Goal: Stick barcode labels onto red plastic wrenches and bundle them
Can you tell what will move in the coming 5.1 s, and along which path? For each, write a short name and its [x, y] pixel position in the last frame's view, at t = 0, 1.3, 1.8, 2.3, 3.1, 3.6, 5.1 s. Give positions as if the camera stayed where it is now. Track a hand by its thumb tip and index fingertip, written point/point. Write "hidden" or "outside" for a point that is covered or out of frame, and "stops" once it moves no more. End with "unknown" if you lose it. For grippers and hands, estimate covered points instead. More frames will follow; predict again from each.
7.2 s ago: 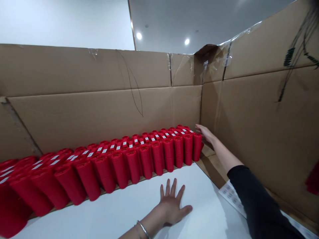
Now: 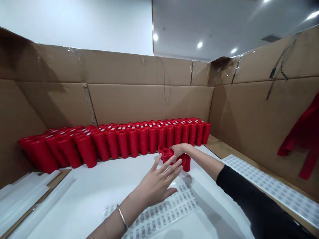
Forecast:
stack of red plastic wrenches: [177, 160] [178, 177] [178, 177] [178, 177] [172, 182] [166, 171] [162, 182]
bundle of red plastic wrenches: [167, 150] [173, 157] stops
thin rubber band: hidden [186, 170] hidden hidden [175, 172] [184, 167] [181, 159]
left hand: [179, 190]/[183, 168] [131, 165]/[127, 163] [185, 189]/[184, 190] [163, 156]/[163, 158] [166, 190]/[164, 176] [160, 177]/[157, 164] [159, 196]/[161, 179]
right hand: [175, 162]/[172, 156] [114, 205]/[115, 211] [153, 138]/[154, 142] unknown

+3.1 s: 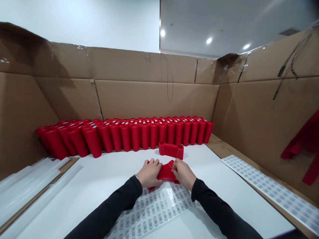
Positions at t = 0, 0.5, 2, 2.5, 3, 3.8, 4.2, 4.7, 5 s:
stack of red plastic wrenches: [165, 173] [159, 163] [153, 172] [141, 162] [143, 167] [149, 156] [149, 155] [153, 164] [157, 171]
thin rubber band: [170, 166] [179, 161] [177, 155] [188, 160] hidden hidden hidden hidden hidden
left hand: [162, 182]/[161, 169] [157, 170]/[155, 158] [154, 187]/[158, 172] [146, 158]/[150, 164] [150, 162]/[152, 164] [145, 156]/[145, 154] [145, 155]/[145, 153] [146, 165]/[149, 156] [154, 169]/[157, 160]
right hand: [174, 170]/[175, 172] [183, 151]/[183, 158] [176, 154]/[176, 157] [189, 160]/[187, 160] [160, 164]/[155, 152] [161, 159]/[160, 152] [161, 156]/[160, 150] [167, 166]/[166, 161] [170, 177]/[167, 171]

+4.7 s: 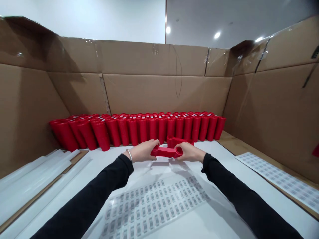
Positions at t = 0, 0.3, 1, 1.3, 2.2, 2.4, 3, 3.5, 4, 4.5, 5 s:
stack of red plastic wrenches: [166, 152] [170, 159] [169, 164] [172, 159] [163, 166] [164, 165] [167, 166] [171, 163] stops
left hand: [155, 157]/[158, 148] [164, 162]/[167, 153] [162, 150]/[161, 146] [160, 173]/[161, 171] [154, 187]/[157, 178] [155, 185]/[158, 177] [158, 187]/[160, 182] [162, 177]/[164, 174] stops
right hand: [177, 160]/[175, 155] [181, 171]/[177, 165] [178, 177]/[171, 178] [177, 174]/[171, 172] [168, 179]/[163, 176] [169, 178]/[163, 175] [172, 180]/[166, 177] [175, 176]/[168, 171] [176, 177]/[169, 173] stops

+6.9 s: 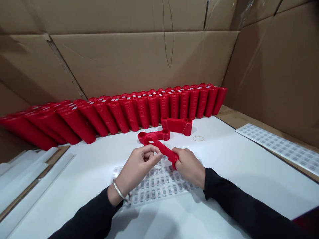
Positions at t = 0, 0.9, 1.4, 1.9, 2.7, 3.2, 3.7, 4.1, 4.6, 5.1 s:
barcode label sheet: [156, 181] [156, 181] [156, 181] [156, 181] [156, 181] [156, 181] [156, 181] [156, 181] [156, 181] [156, 192]
white barcode label: [163, 157] [163, 157] [164, 157] [163, 158] [163, 159] [163, 155] [163, 157] [165, 156] [166, 172] [165, 174]
left hand: [164, 153]/[161, 158] [164, 154]/[161, 159] [164, 153]/[161, 159] [165, 154]/[162, 160] [163, 155]/[161, 161] [163, 153]/[155, 141] [150, 146]/[153, 141] [142, 152]/[148, 149] [161, 166]/[162, 160] [159, 170]/[158, 165]
right hand: [178, 162]/[173, 162] [176, 165]/[172, 166] [176, 167]/[169, 169] [176, 166]/[170, 169] [175, 168]/[170, 171] [174, 166]/[170, 168] [174, 166]/[171, 168] [179, 161]/[171, 159] [178, 162]/[169, 160] [178, 164]/[170, 163]

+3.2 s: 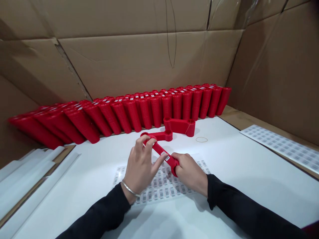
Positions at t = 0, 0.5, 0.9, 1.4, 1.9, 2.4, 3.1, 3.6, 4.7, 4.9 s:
stack of red plastic wrenches: [162, 153] [163, 154] [166, 149] [168, 154] [167, 154] [167, 153] [163, 165] [164, 164] [165, 160] [165, 161]
barcode label sheet: [159, 181] [159, 181] [159, 181] [159, 181] [159, 193] [156, 182] [158, 177] [159, 171] stops
white barcode label: [165, 156] [165, 158] [167, 156] [168, 173] [168, 175] [168, 173] [173, 192] [173, 188] [173, 180] [174, 181]
left hand: [165, 154]/[157, 141] [153, 146]/[156, 141] [145, 152]/[151, 149] [164, 167]/[165, 160] [161, 170]/[161, 165] [156, 162]/[158, 162] [156, 173]/[155, 173] [158, 170]/[157, 170] [158, 166]/[155, 167] [155, 169]/[152, 169]
right hand: [177, 167]/[172, 169] [176, 166]/[174, 169] [181, 161]/[174, 160] [181, 163]/[172, 161] [181, 165]/[172, 164] [181, 162]/[172, 161] [183, 173]/[169, 173] [181, 174]/[165, 171] [181, 172]/[167, 170] [181, 171]/[167, 170]

